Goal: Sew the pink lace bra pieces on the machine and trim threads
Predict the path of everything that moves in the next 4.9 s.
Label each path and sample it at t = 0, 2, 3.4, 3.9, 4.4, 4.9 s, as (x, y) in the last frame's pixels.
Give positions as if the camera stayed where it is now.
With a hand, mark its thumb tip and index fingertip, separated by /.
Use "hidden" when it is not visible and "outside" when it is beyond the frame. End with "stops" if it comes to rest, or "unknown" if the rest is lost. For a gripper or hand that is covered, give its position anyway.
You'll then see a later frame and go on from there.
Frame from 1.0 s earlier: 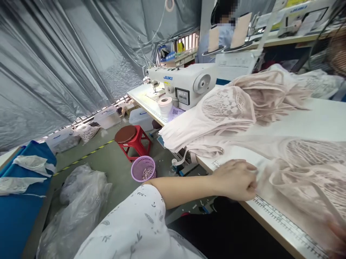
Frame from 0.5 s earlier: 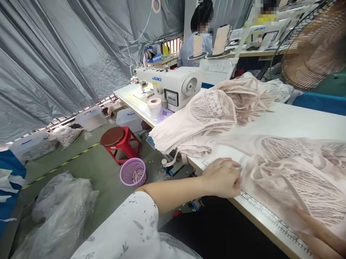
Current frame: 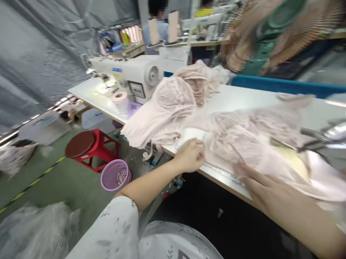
pink lace bra piece: (249, 155) outside (238, 169) (234, 170) stops
small grey metal blade: hidden hidden outside (315, 177) (267, 153) (264, 153)

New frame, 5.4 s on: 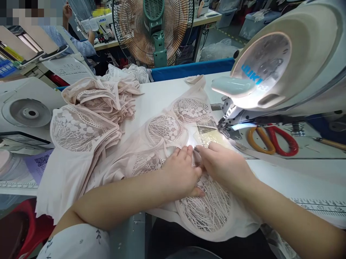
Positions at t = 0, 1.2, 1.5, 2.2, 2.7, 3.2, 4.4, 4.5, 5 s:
small grey metal blade: (197, 153) (204, 158) (212, 162) (209, 161) (228, 177) (216, 164) (213, 167) (221, 172) (220, 171)
left hand: (206, 197)/(202, 164) (206, 195)/(203, 162) (207, 195)/(206, 162) (206, 194)/(207, 163) (204, 189)/(201, 162) (211, 208)/(213, 172) stops
right hand: (207, 157)/(203, 158) (213, 162)/(209, 164) (227, 170)/(223, 174) (220, 167)/(216, 169) (237, 181)/(234, 187) (227, 170)/(228, 178) (230, 175)/(225, 179) (240, 180)/(234, 185) (239, 180)/(231, 183)

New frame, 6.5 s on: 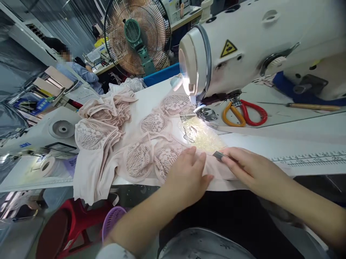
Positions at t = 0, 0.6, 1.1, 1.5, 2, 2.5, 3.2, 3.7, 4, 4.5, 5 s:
small grey metal blade: (218, 155) (196, 149) (197, 148) (209, 153) (206, 152) (234, 154) (210, 152) (216, 153) (222, 154) stops
left hand: (207, 175)/(201, 155) (215, 178)/(204, 158) (215, 177)/(205, 157) (214, 178)/(208, 156) (215, 177)/(208, 155) (214, 175)/(208, 156) (235, 184)/(222, 162) (233, 183)/(223, 161) (230, 183)/(224, 160) (229, 181)/(226, 158) (228, 181)/(225, 158)
right hand: (222, 157)/(223, 163) (206, 153)/(202, 153) (206, 151)/(201, 151) (222, 158)/(218, 161) (220, 158)/(215, 159) (244, 157)/(243, 162) (223, 158)/(221, 160) (230, 157)/(230, 162) (235, 158)/(234, 164) (239, 159)/(234, 163) (239, 159)/(232, 162)

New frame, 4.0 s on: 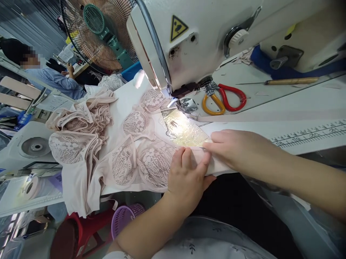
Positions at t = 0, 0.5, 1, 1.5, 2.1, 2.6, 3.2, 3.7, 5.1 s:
pink lace bra piece: (150, 165) (149, 166) (150, 165) (152, 166) (155, 166) (155, 165) (156, 164) (157, 165) (161, 163)
small grey metal blade: (204, 148) (205, 148) (206, 148) (227, 145) (209, 148) (225, 150) (228, 148) (233, 147) (251, 142)
left hand: (215, 176)/(206, 154) (214, 174)/(208, 152) (212, 174)/(207, 152) (223, 178)/(209, 153) (236, 178)/(222, 155) (234, 177)/(225, 151) (231, 175)/(226, 151) (260, 184)/(233, 152) (252, 177)/(245, 149)
right hand: (217, 151)/(216, 157) (220, 151)/(216, 156) (221, 151)/(215, 155) (241, 145)/(230, 149) (222, 150)/(217, 153) (248, 152)/(237, 156) (253, 152)/(238, 153) (250, 144)/(240, 149) (277, 144)/(258, 146)

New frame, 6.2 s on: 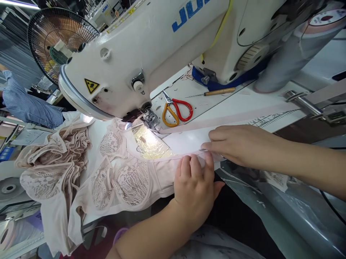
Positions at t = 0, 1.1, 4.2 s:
pink lace bra piece: (130, 184) (129, 183) (141, 184)
small grey metal blade: (203, 150) (213, 145) (173, 151)
left hand: (226, 180)/(206, 154) (218, 175)/(209, 152) (211, 230)/(201, 196)
right hand: (215, 147)/(206, 151) (232, 140)/(218, 148) (175, 161)/(183, 162)

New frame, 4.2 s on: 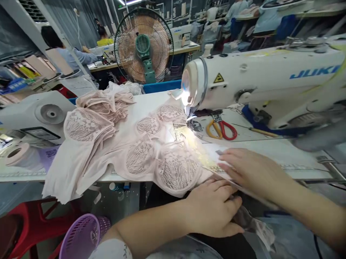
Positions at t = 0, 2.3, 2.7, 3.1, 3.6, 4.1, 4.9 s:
pink lace bra piece: (170, 167) (173, 147) (175, 144) (170, 150) (167, 150) (169, 152) (172, 152)
small grey metal blade: (220, 153) hidden hidden (260, 138) stops
left hand: (243, 226)/(237, 197) (190, 171)/(196, 163) (190, 170)/(196, 157) (180, 163)/(179, 143) (186, 151)/(179, 137) (193, 149)/(188, 134) (199, 141)/(187, 136)

